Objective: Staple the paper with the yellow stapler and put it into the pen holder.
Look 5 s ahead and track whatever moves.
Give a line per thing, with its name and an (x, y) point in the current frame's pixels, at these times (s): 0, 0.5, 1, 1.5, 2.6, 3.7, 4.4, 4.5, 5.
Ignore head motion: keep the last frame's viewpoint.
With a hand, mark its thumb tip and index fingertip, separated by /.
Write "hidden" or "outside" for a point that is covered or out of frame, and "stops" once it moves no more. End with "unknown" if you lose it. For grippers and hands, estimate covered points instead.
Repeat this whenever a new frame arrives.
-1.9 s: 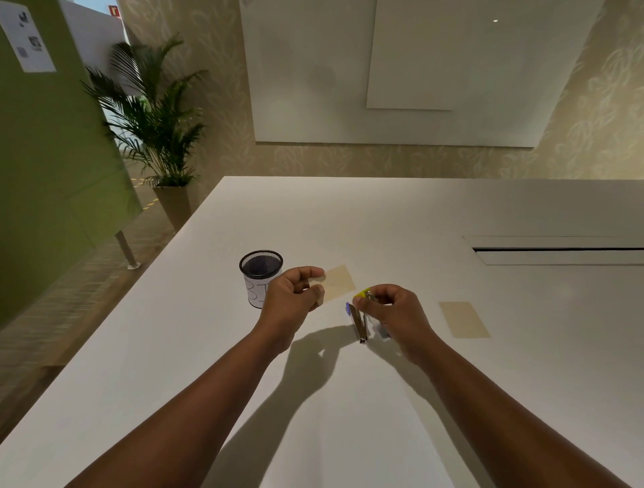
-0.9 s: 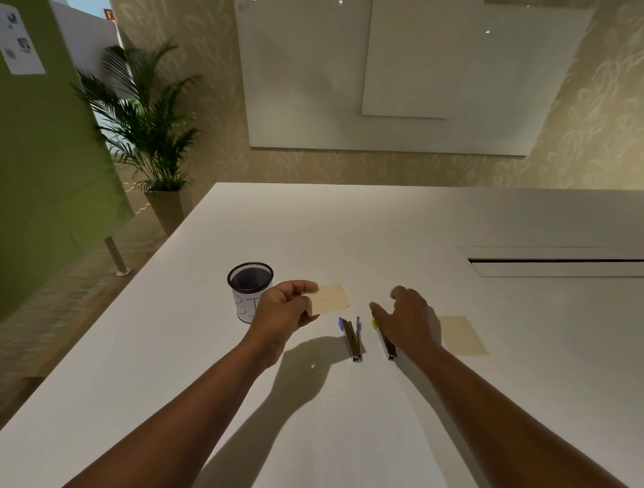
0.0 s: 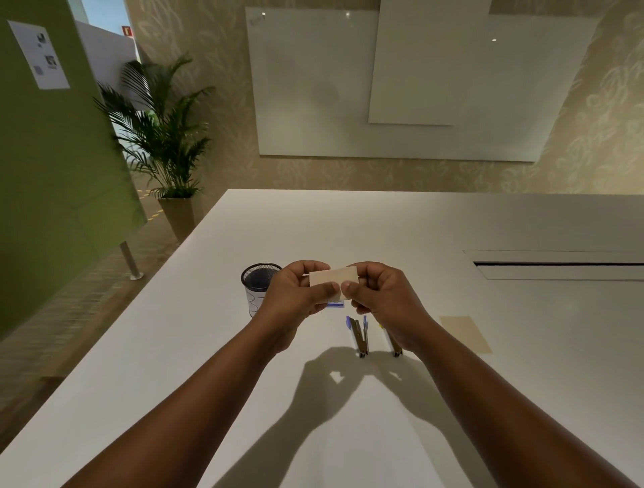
beige paper slip: (334, 280) (341, 285) (343, 283) (344, 279) (345, 279) (345, 266) (344, 267) (345, 269) (345, 274)
left hand: (335, 290)/(328, 273) (329, 272)/(327, 270) (326, 283)/(335, 271) (326, 273)/(336, 273) (326, 275)/(337, 273) (327, 265)/(335, 265) (334, 274)/(336, 247) (339, 276)/(339, 250) (337, 267)/(336, 257)
right hand: (346, 283)/(341, 276) (347, 284)/(349, 261) (362, 279)/(353, 273) (366, 267)/(355, 268) (368, 268)/(357, 269) (365, 259)/(356, 260) (364, 265)/(356, 254) (363, 265)/(356, 254) (357, 272)/(351, 259)

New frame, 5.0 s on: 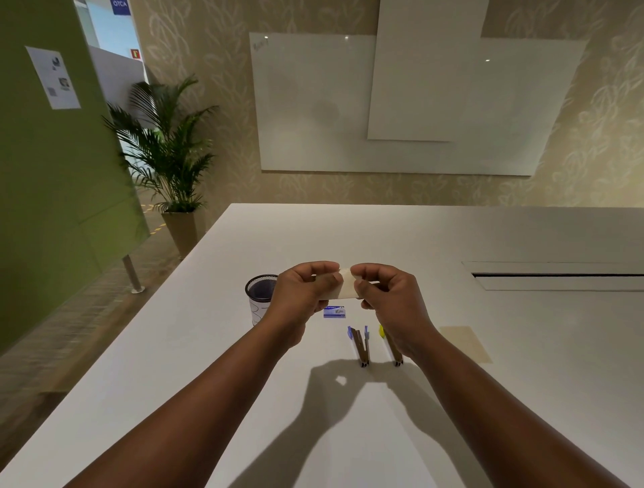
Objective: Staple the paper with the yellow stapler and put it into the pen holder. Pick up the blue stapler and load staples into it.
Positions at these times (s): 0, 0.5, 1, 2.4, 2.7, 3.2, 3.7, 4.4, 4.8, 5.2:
beige paper slip: (346, 284) (344, 288) (336, 298) (264, 289) hidden hidden hidden hidden hidden hidden
blue stapler: (360, 345) (360, 345) (360, 345) (360, 345) (360, 345) (360, 345) (360, 345) (350, 335) (357, 349) (350, 357)
left hand: (338, 277)/(337, 267) (335, 287)/(337, 272) (329, 316)/(322, 286) (309, 338)/(310, 340) (308, 339)/(306, 340) (310, 340)/(310, 347) (329, 334)/(329, 339) (341, 326)/(348, 338) (338, 325)/(344, 344) (328, 325)/(337, 334)
right hand: (358, 282)/(351, 269) (356, 285)/(351, 273) (356, 295)/(354, 288) (276, 285)/(274, 293) (271, 287)/(266, 292) (333, 307)/(329, 300) (352, 349)/(365, 350) (347, 337)/(345, 345) (362, 322)/(359, 342) (357, 330)/(361, 342)

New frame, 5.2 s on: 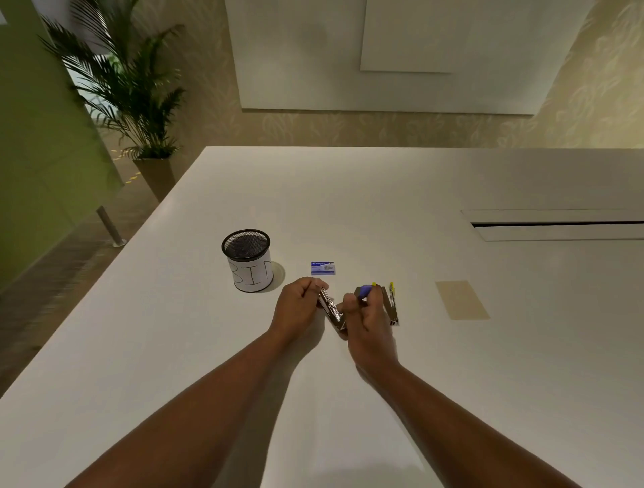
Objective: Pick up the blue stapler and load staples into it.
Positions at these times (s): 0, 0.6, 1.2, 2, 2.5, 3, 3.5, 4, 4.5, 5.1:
blue stapler: (340, 320) (339, 313) (334, 324) (335, 333) stops
left hand: (316, 285)/(326, 293) (319, 288)/(328, 293) (322, 294)/(332, 297) (316, 294)/(331, 295) (319, 289)/(332, 290) (318, 290)/(332, 293) (326, 292)/(334, 297) (330, 292)/(334, 298) (332, 288)/(334, 291) (329, 273)/(322, 255)
right hand: (348, 292)/(352, 303) (342, 315)/(353, 318) (327, 346)/(330, 335) (340, 321)/(340, 294) (334, 320)/(329, 288) (334, 318)/(328, 295) (335, 321)/(335, 307) (336, 323)/(330, 314) (347, 312)/(337, 307) (339, 269)/(339, 256)

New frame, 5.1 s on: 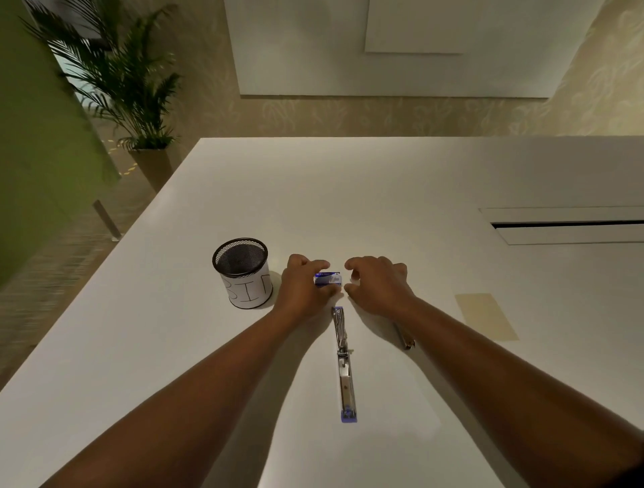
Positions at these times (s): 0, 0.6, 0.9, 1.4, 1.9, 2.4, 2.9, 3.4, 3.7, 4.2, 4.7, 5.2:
left hand: (335, 286)/(327, 264) (333, 285)/(331, 280) (332, 285)/(333, 278) (332, 284)/(332, 273) (333, 286)/(334, 275) (333, 285)/(332, 271) (326, 285)/(323, 267) (330, 288)/(329, 271) (331, 286)/(330, 271) (331, 286)/(329, 270) (324, 284)/(331, 274) (337, 295)/(341, 291)
right hand: (347, 282)/(346, 265) (342, 282)/(338, 281) (337, 276)/(341, 270) (358, 274)/(348, 274) (339, 279)/(356, 285) (348, 289)/(352, 292) (355, 274)/(348, 275) (348, 281)/(347, 277) (350, 283)/(347, 278) (342, 291)/(351, 289) (343, 288)/(346, 293) (346, 296)/(342, 301)

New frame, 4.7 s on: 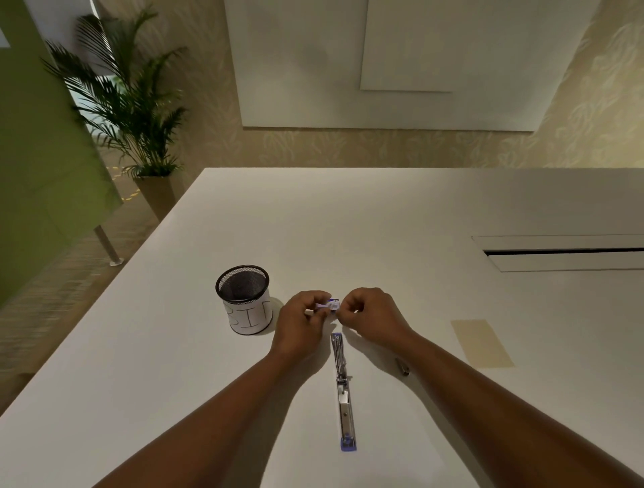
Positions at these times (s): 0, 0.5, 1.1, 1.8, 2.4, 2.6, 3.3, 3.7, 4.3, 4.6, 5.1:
blue stapler: (343, 389) (343, 389) (343, 389) (344, 392) (343, 388) (346, 389) (344, 388) (345, 385) (345, 367) (345, 365) (341, 361)
small strip of staples: (340, 322) (339, 323) (337, 344) (340, 352) hidden hidden hidden hidden hidden hidden hidden
left hand: (323, 310)/(330, 300) (336, 321)/(339, 317) (332, 342)/(334, 346) (333, 356)/(341, 355) (334, 339)/(339, 340) (334, 337)/(338, 341) (336, 342)/(337, 341) (334, 341)/(335, 342) (320, 329)/(323, 335) (324, 329)/(325, 328) (332, 334)/(343, 348)
right hand: (341, 315)/(344, 320) (345, 322)/(341, 327) (336, 377)/(342, 376) (337, 377)/(338, 371) (336, 377)/(338, 369) (338, 378)/(347, 366) (332, 382)/(336, 361) (344, 413)/(338, 373) (355, 393)/(358, 383) (349, 377)/(376, 372) (340, 381)/(342, 337)

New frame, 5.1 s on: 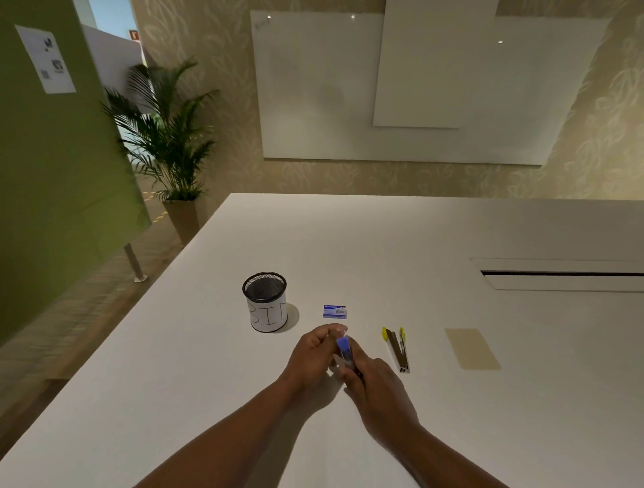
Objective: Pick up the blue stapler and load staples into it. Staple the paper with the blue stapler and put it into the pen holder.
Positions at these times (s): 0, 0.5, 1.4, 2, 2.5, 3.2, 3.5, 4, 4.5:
blue stapler: (345, 353) (339, 365) (344, 368) (489, 342) (552, 372) (499, 332) (436, 315) (399, 309) (411, 291)
beige paper slip: (472, 348) (472, 348) (472, 348) (472, 348) (491, 351) (454, 315) (394, 309) (356, 310) (358, 318)
left hand: (338, 329)/(348, 343) (334, 331)/(335, 348) (339, 338)/(335, 353) (445, 345)/(436, 321) (483, 372)/(465, 322) (441, 316)/(443, 310) (387, 303)/(391, 305) (341, 281)/(363, 304) (348, 309)/(349, 308)
right hand: (343, 365)/(347, 332) (336, 374)/(337, 353) (340, 382)/(349, 384) (483, 353)/(489, 359) (532, 365)/(533, 372) (469, 312)/(466, 306) (412, 305)/(405, 294) (372, 310)/(379, 310) (379, 295)/(385, 286)

